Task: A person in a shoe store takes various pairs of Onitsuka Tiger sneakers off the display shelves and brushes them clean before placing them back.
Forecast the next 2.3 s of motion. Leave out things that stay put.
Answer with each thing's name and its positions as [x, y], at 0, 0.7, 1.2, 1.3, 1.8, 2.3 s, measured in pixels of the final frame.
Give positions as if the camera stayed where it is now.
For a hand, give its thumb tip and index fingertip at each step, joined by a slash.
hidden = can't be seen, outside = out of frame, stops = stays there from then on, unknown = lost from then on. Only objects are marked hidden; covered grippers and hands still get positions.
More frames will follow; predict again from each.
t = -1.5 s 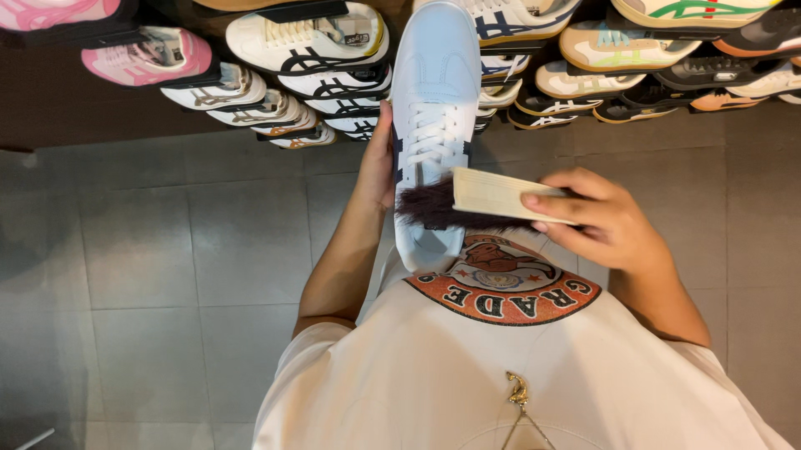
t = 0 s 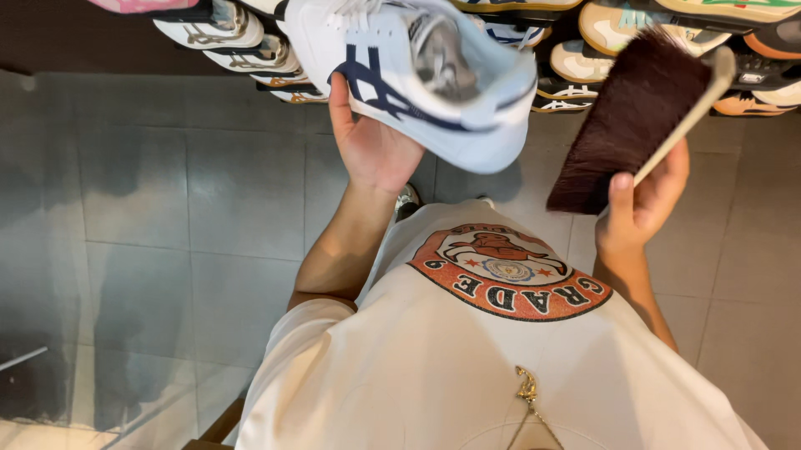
white sneaker with navy stripes: [407, 69] [350, 87] [363, 92] [322, 91] [344, 57] [326, 90]
wooden brush with dark bristles: [645, 119] [575, 113] [457, 139] [498, 121] [593, 32] hidden
left hand: [338, 84]/[383, 48] [332, 118]/[363, 77] [366, 125]/[369, 108] [324, 117]/[335, 98] [332, 82]/[339, 72] [316, 109]/[317, 92]
right hand: [624, 188]/[675, 144] [587, 160]/[600, 128] [501, 175]/[490, 155] [527, 163]/[520, 132] [582, 122]/[663, 35] unknown

